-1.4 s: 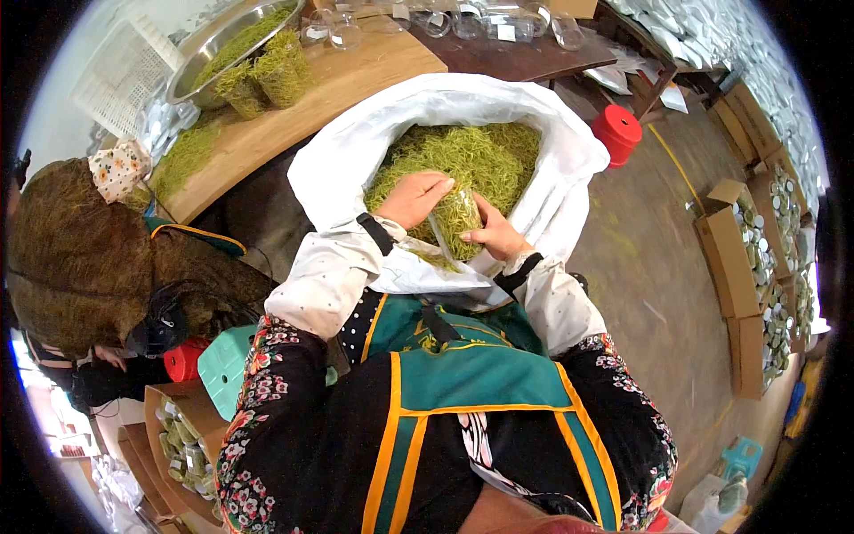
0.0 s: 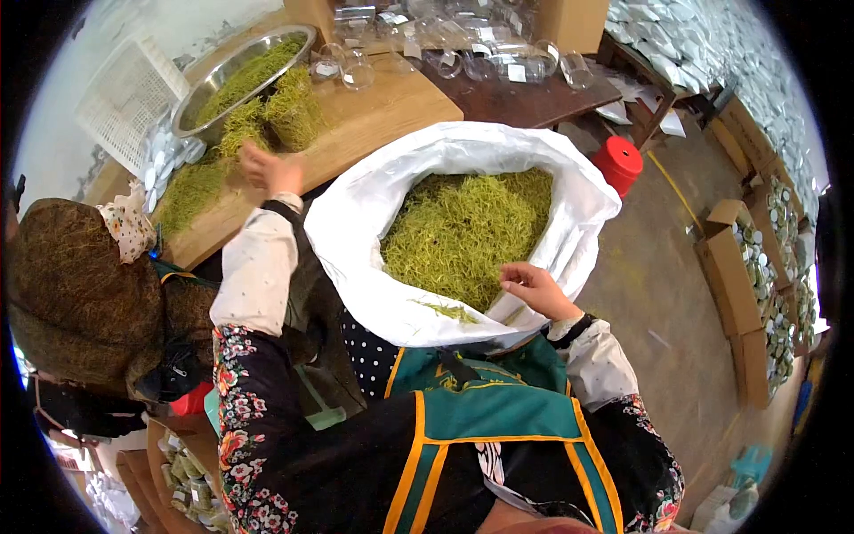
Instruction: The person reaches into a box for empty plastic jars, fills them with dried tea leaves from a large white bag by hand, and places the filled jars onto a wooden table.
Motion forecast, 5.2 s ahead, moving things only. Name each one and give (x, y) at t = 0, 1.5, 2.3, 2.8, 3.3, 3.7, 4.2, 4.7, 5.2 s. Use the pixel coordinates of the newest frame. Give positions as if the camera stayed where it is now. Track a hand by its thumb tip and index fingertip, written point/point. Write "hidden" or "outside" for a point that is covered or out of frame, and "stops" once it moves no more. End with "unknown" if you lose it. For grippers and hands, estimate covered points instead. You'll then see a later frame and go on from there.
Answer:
clear plastic jar: hidden (403, 50) (386, 69) (456, 291) stops
clear plastic jar: hidden hidden hidden (418, 59) (413, 120) (396, 258) stops
clear plastic jar: hidden (486, 55) (486, 55) (486, 55) (486, 55) (519, 92) (500, 231) (471, 234) (391, 222)
left hand: (298, 151)/(240, 138) (374, 159)/(366, 118) (371, 159)/(364, 119) (372, 159)/(366, 118) (372, 159)/(367, 121) (371, 161)/(366, 123) (375, 159)/(369, 118) (473, 258)/(462, 200) (414, 240)/(364, 200)
right hand: (505, 280)/(502, 264) (392, 61)/(410, 25) (407, 67)/(412, 64) (421, 70)/(432, 59) (471, 63)/(467, 68) (529, 91)/(533, 94) (521, 234)/(523, 235) (487, 248)/(485, 242) (460, 234)/(461, 192)

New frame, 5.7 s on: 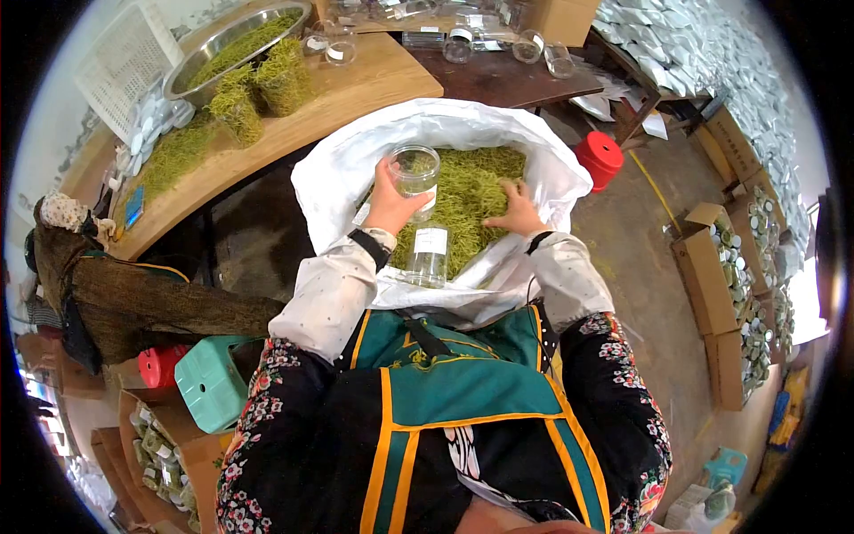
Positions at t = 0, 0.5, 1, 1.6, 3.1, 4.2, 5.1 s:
clear plastic jar: (414, 178) (441, 183) (426, 184) (426, 186) (412, 187) (432, 181) (439, 181)
left hand: (431, 190)/(391, 153) (438, 205)/(423, 159) (435, 203)/(426, 159) (441, 203)/(426, 158) (430, 205)/(405, 157) (438, 204)/(424, 160) (437, 203)/(421, 156)
right hand: (498, 215)/(500, 178) (483, 177)/(490, 138) (460, 180)/(457, 155) (456, 191)/(445, 168) (563, 172)/(559, 175) (419, 207)/(430, 208) (488, 190)/(506, 169)

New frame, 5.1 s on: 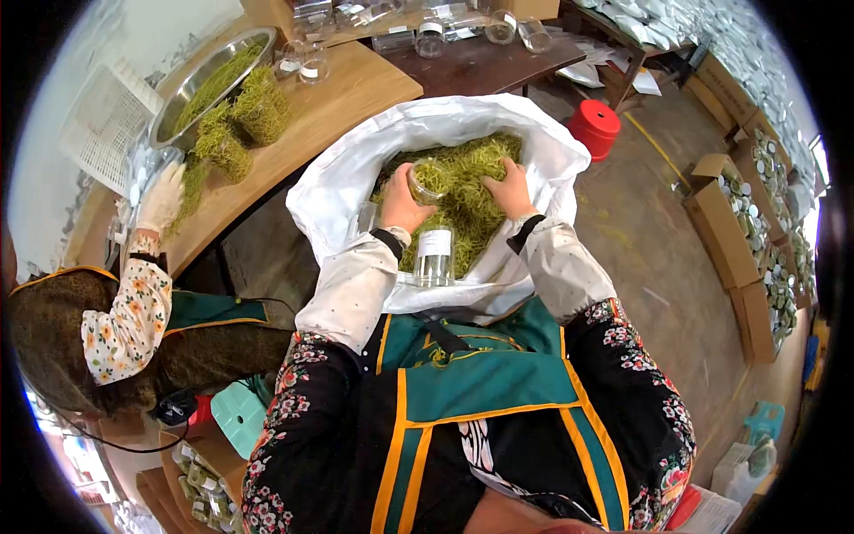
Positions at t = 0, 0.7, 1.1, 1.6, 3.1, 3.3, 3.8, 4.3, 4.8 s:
clear plastic jar: (427, 183) (426, 184) (445, 179) (450, 185) (412, 180) (427, 183) (433, 177) (451, 181) (464, 196)
left hand: (434, 203)/(409, 160) (446, 203)/(417, 159) (460, 200)/(430, 144) (444, 165)/(436, 151) (425, 197)/(391, 146) (440, 199)/(406, 141) (451, 195)/(403, 137) (454, 179)/(431, 133) (454, 189)/(450, 175)
right hand: (483, 180)/(498, 156) (450, 186)/(438, 167) (446, 204)/(454, 161) (451, 207)/(465, 162) (469, 186)/(474, 165) (466, 156)/(472, 132) (473, 162)/(467, 132) (451, 208)/(465, 163) (459, 215)/(471, 169)

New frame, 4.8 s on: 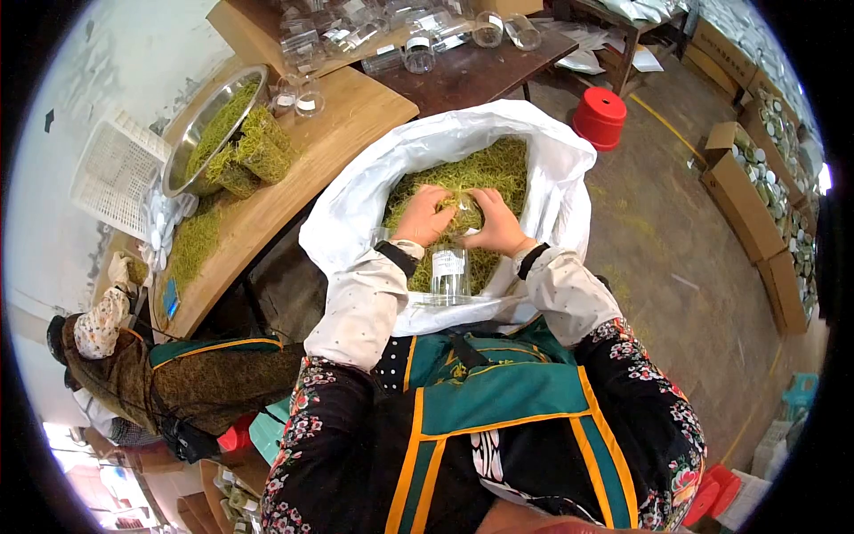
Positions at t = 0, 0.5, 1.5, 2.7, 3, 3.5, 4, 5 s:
clear plastic jar: (448, 275) (448, 275) (448, 275) (443, 278) (452, 273) (377, 240) (402, 250) (433, 257)
clear plastic jar: (462, 215) (455, 216) (426, 196) (226, 198) stops
left hand: (454, 207)/(449, 192) (446, 199)/(441, 188) (432, 198)/(371, 151) (416, 297)/(442, 255) (432, 309)/(433, 240) (395, 252)/(361, 225) (418, 264)/(386, 235) (449, 269)/(411, 239)
right hand: (464, 234)/(470, 183) (456, 237)/(460, 185) (442, 222)/(448, 183) (445, 250)/(453, 249) (453, 238)/(447, 251) (420, 275)/(425, 231) (508, 218)/(505, 193) (462, 248)/(450, 217)

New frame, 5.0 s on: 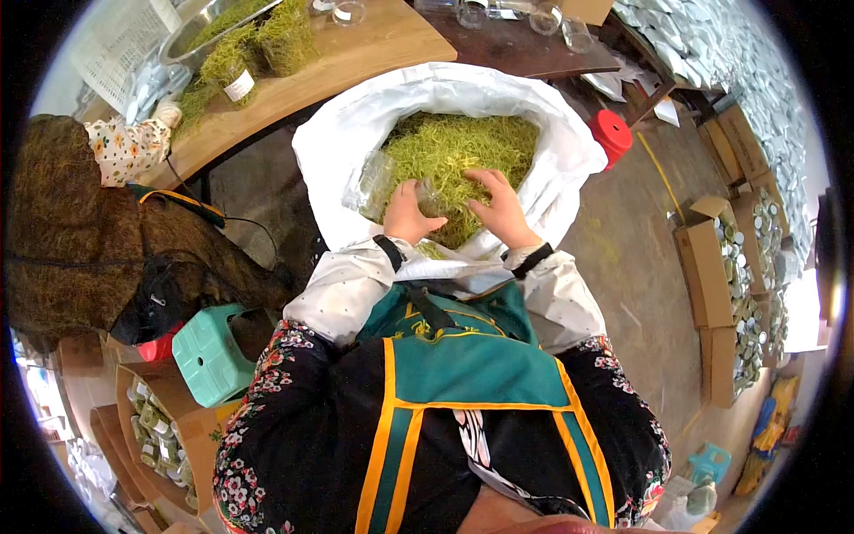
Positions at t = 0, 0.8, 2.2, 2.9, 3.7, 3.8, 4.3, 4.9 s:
clear plastic jar: (427, 200) (446, 197) (431, 198) (448, 193) (462, 178) (461, 175) (462, 186) (453, 183)
left hand: (442, 216)/(415, 175) (445, 218)/(427, 174) (437, 217)/(405, 177) (452, 211)/(422, 170) (473, 199)/(449, 151) (471, 190)/(429, 129) (459, 165)/(445, 157) (453, 189)/(427, 136)
right hand: (469, 200)/(468, 167) (439, 222)/(442, 212) (480, 172)/(489, 137) (468, 190)/(481, 165) (454, 205)/(473, 161) (453, 196)/(475, 159) (461, 205)/(484, 160) (450, 208)/(466, 166)

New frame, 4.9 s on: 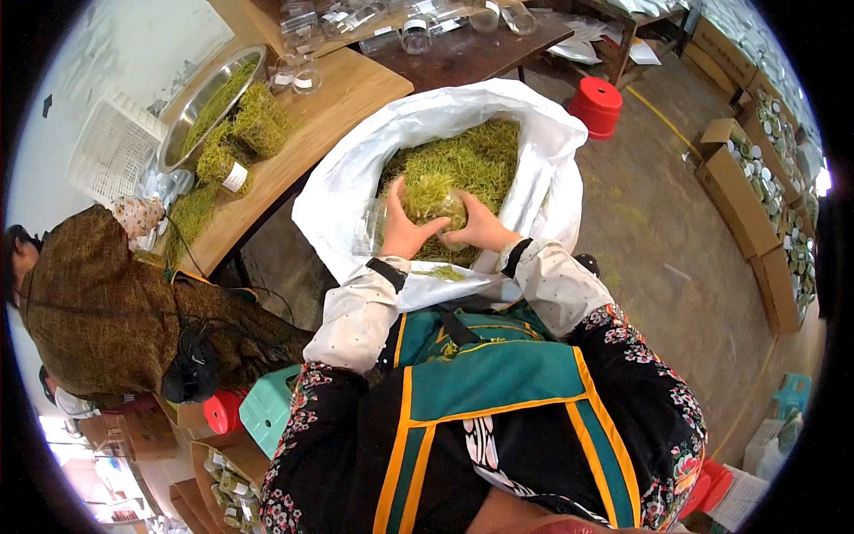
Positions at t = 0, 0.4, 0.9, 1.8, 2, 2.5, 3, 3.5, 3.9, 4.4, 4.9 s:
clear plastic jar: (440, 210) (396, 212) (414, 215) (432, 213) (438, 207) (449, 215) (457, 219) (455, 220) (448, 191) (341, 162) (253, 152)
left hand: (442, 214)/(402, 175) (411, 215)/(376, 184) (428, 223)/(393, 186) (448, 223)/(408, 179) (446, 215)/(403, 170) (438, 188)/(423, 170) (446, 205)/(440, 191) (441, 199)/(436, 190) (438, 181)/(397, 137) (341, 152)/(304, 129) (302, 150)/(260, 130)
right hand: (445, 233)/(451, 188) (457, 213)/(468, 183) (501, 218)/(493, 198) (464, 206)/(440, 178) (470, 211)/(468, 171) (449, 230)/(443, 192) (458, 237)/(455, 183) (455, 238)/(451, 184) (444, 217)/(449, 169) (456, 228)/(453, 197) (452, 228)/(447, 205)

